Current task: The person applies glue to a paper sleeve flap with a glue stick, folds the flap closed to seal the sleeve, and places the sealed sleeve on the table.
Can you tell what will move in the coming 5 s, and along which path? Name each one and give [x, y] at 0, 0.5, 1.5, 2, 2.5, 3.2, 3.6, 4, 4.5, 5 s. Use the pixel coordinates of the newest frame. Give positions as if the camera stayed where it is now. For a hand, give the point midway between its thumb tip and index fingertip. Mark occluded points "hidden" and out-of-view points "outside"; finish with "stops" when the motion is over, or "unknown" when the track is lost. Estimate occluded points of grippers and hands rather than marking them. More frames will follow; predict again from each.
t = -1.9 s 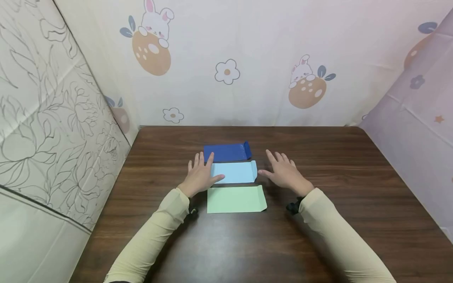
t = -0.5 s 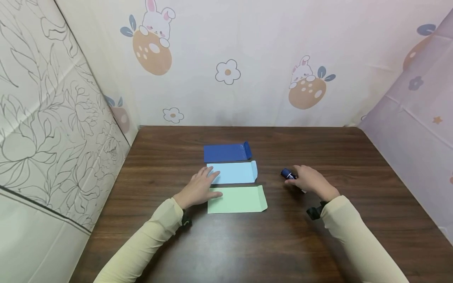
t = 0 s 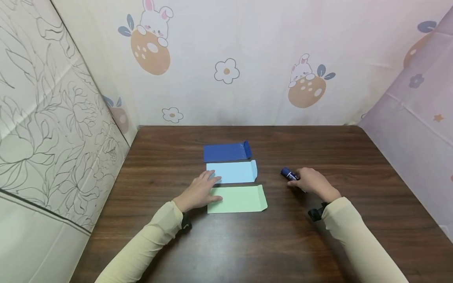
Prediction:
blue and white glue stick: [294, 178] [295, 179] [294, 180] [293, 180] [288, 173] [282, 169] [282, 164] [279, 162] [273, 162] [265, 164]
dark blue glue stick cap: [285, 172] [285, 172] [284, 172] [283, 171] [279, 167] [272, 162] [271, 157] [268, 155] [262, 155] [254, 157]
left hand: [228, 189] [229, 197] stops
right hand: [299, 178] [301, 180] [302, 182] [301, 180] [297, 174] [289, 172] [289, 169] [285, 167] [279, 167] [272, 169]

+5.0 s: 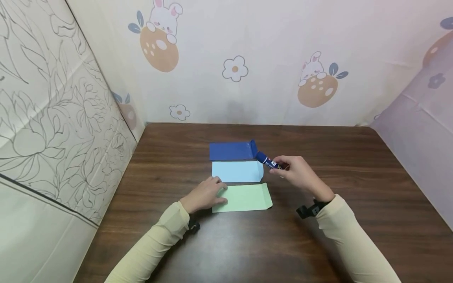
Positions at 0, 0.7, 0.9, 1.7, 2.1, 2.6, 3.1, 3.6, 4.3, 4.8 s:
blue and white glue stick: [273, 164] [263, 170] [261, 171] [257, 175] [255, 178] stops
dark blue glue stick cap: [261, 157] [251, 163] [249, 165] [243, 171] [241, 174] [241, 178] [237, 174] [238, 175] stops
left hand: [234, 197] [236, 183] [238, 176] [246, 174] [248, 176] [253, 180] [249, 175] [250, 177] stops
right hand: [279, 170] [269, 174] [268, 176] [262, 181] [261, 184] [259, 186] [256, 184] stops

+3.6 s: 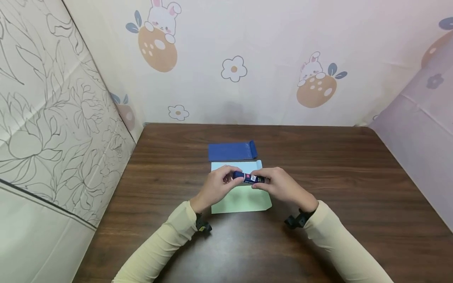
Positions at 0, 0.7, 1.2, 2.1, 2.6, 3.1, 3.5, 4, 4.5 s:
right hand: [257, 184] [258, 184] [258, 183] [259, 184] [258, 184] [263, 180] [263, 180] stops

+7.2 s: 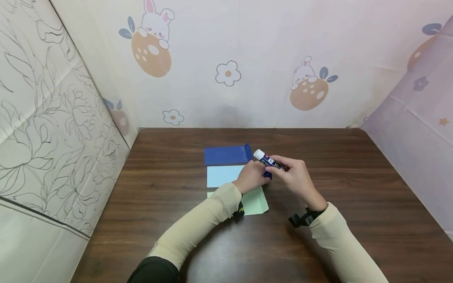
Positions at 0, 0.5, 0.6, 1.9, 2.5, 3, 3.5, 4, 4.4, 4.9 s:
blue and white glue stick: [268, 160] [269, 159] [270, 159] [267, 161] [266, 161] [264, 163] [263, 166] [262, 167] [261, 169] [257, 174]
left hand: [276, 178] [276, 179] [278, 179] [271, 169] [264, 167] [258, 170] stops
right hand: [276, 164] [278, 162] [277, 162] [275, 165] [274, 165] [272, 168] [270, 170] [270, 172] [269, 173] [265, 178]

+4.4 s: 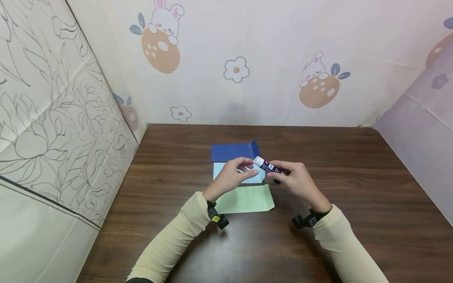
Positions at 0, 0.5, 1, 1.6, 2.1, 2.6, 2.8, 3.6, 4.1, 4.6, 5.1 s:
blue and white glue stick: [268, 167] [264, 172] [260, 176] [256, 174] [257, 174] [256, 177] [256, 173] [254, 173] stops
left hand: [263, 168] [265, 170] [266, 177] [262, 174] [263, 174] [262, 177] [261, 174] stops
right hand: [276, 171] [271, 176] [266, 181] [267, 180] [268, 183] [270, 191] [271, 186] [272, 182] [270, 185] [268, 180] [272, 181]

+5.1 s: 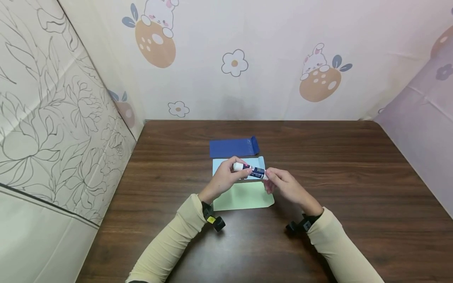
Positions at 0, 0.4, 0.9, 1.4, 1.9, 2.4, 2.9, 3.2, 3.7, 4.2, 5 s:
left hand: [257, 170] [257, 171] [257, 170] [257, 172] [257, 173] [258, 176] [260, 179] stops
right hand: [272, 178] [269, 177] [269, 176] [270, 178] [269, 176] [273, 176] [273, 176] [273, 174] [270, 175] [268, 173] [262, 172]

